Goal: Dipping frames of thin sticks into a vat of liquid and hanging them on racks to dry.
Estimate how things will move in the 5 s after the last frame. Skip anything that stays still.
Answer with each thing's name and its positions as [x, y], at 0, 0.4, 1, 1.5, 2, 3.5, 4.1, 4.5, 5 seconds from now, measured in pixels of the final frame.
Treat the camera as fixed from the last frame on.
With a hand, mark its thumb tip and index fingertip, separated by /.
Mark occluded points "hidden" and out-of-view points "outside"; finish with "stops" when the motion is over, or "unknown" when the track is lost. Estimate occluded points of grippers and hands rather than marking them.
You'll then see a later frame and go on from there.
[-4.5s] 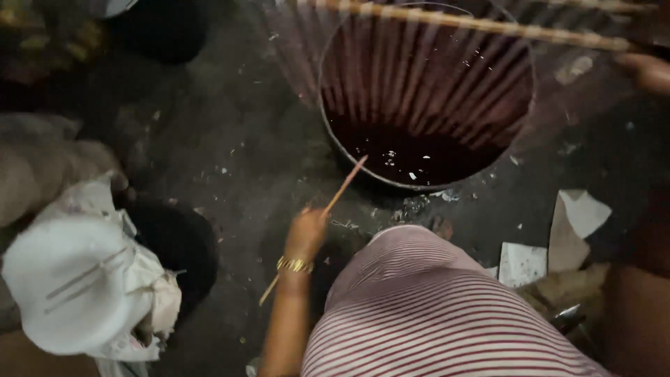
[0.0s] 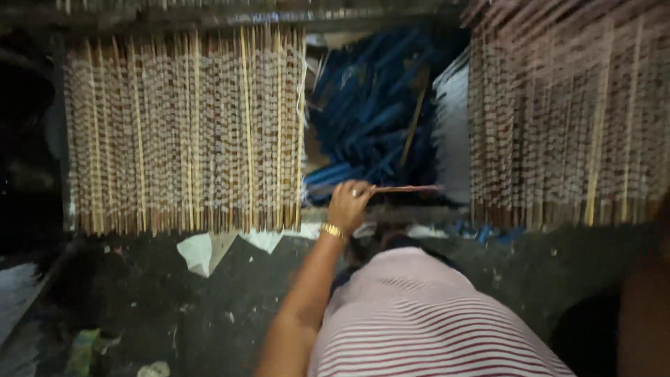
wax-coated wooden stick: [377, 190] [364, 180] [361, 171] [359, 176] [362, 177] [360, 174] stops
left hand: [368, 200]/[374, 193] [371, 192]/[365, 195] [364, 190]/[362, 191] [361, 193]/[358, 195] [362, 193]/[361, 195] [360, 193]/[356, 196] stops

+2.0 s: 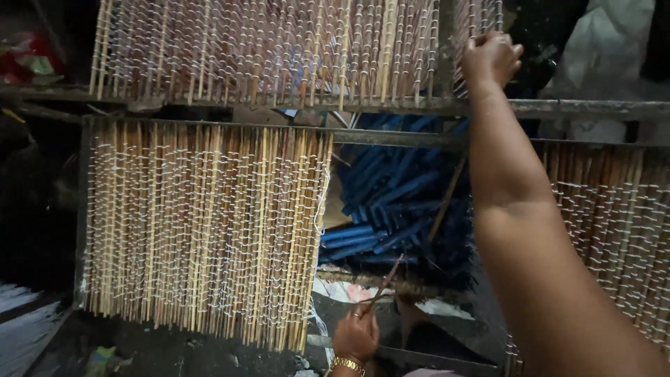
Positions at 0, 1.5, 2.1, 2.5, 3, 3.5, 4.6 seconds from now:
right hand: [472, 41]/[475, 45] outside outside outside outside outside [512, 368]/[517, 366]

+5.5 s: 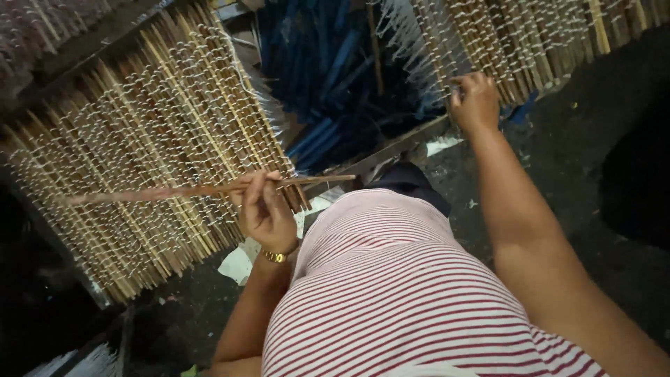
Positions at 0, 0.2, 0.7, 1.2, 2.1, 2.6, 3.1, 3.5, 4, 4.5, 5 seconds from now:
wax-coated wooden stick: [215, 190] [180, 215] [154, 259] [140, 267] [489, 102] [637, 323] outside outside [569, 271] [497, 237] [478, 265]
bunch of rods with white wicks: [438, 37] [429, 32] [430, 23] [437, 13] [575, 94] [632, 291] outside outside outside outside outside
left hand: [270, 184]/[261, 169] [243, 200]/[230, 186] [217, 234]/[201, 223] [209, 238]/[192, 228] [470, 123]/[508, 102] [581, 297]/[623, 294] outside outside [558, 273]/[549, 268] [491, 237]/[481, 231] [472, 264]/[465, 256]
right hand: [454, 93]/[455, 83] [442, 86]/[440, 79] [434, 77]/[444, 74] [444, 67]/[454, 66] [611, 206]/[624, 201] [615, 374]/[629, 376] outside outside outside outside outside

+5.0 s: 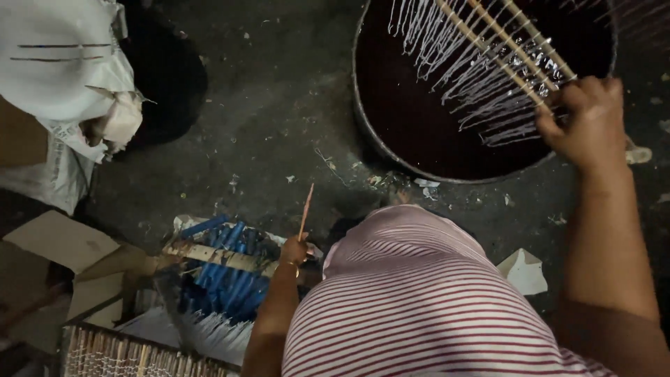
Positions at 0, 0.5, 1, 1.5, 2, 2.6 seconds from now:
wax-coated wooden stick: [304, 225] [306, 220] [308, 220] [310, 216] [313, 219] [316, 218]
bunch of rods with white wicks: [497, 42] [475, 32] [476, 41] [461, 44] [463, 47] [475, 55]
left hand: [306, 237]/[309, 235] [306, 238]/[310, 231] [311, 232]/[313, 233] [309, 232]/[313, 229] [316, 236]/[318, 234] [318, 227]/[323, 232]
right hand: [543, 111]/[554, 102] [529, 109]/[536, 103] [523, 115]/[530, 105] [512, 115]/[517, 112] [505, 116]/[511, 111] [504, 114]/[509, 106]

